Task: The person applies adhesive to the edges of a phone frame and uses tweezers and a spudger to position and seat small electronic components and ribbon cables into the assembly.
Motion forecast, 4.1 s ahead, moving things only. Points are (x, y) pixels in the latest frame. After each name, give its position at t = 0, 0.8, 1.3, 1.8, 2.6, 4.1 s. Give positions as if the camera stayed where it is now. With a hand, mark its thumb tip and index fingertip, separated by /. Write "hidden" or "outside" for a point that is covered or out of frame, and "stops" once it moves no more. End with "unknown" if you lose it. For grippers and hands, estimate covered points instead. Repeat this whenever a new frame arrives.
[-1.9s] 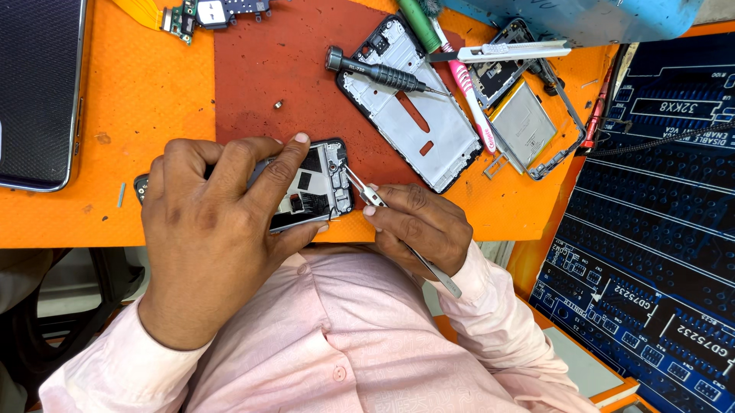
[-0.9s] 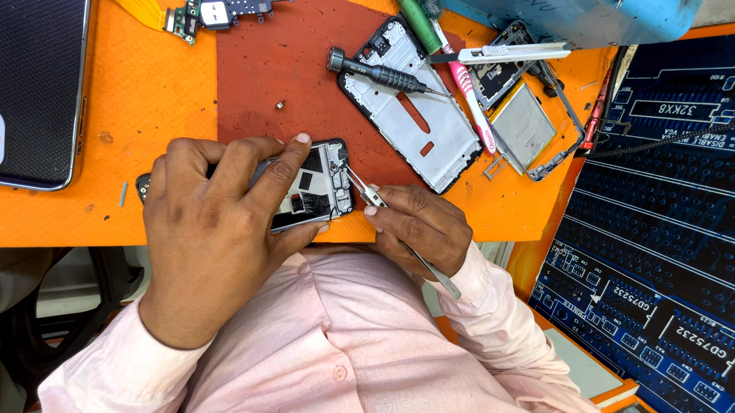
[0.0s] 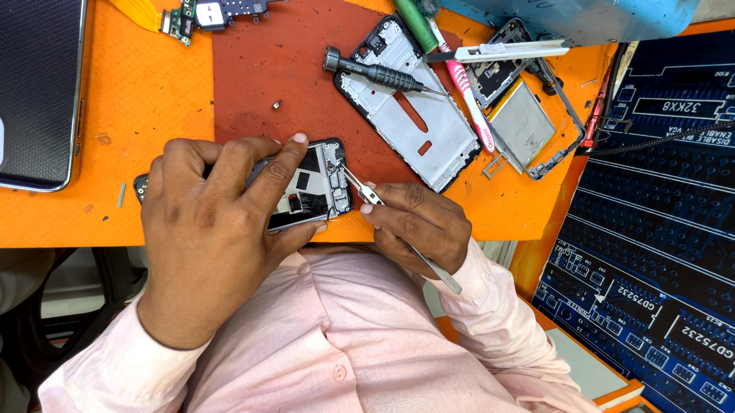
opened black phone frame with circuit board: (258, 192) (254, 192) (250, 182) stops
left hand: (308, 233)/(299, 146) (301, 234)/(297, 144) (290, 235)/(301, 147) stops

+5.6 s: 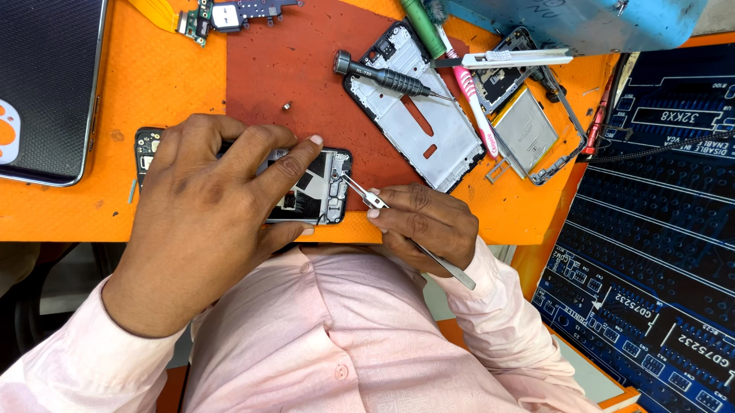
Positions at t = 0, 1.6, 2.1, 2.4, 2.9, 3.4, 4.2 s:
light blue squeeze bottle: hidden hidden hidden hidden (219, 156) (255, 189) (260, 223)

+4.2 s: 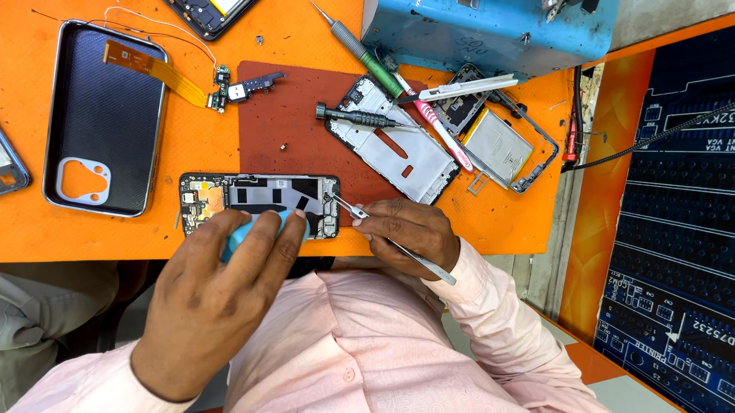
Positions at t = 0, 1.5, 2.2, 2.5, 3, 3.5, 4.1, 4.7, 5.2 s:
light blue squeeze bottle: (264, 234) (259, 245) (23, 14) (76, 29) hidden hidden hidden hidden hidden
left hand: (268, 260)/(293, 215) (260, 271)/(286, 225) (53, 51)/outside (56, 46)/(55, 52) (81, 46)/(96, 45) (323, 253)/(295, 180) (318, 244)/(299, 174) stops

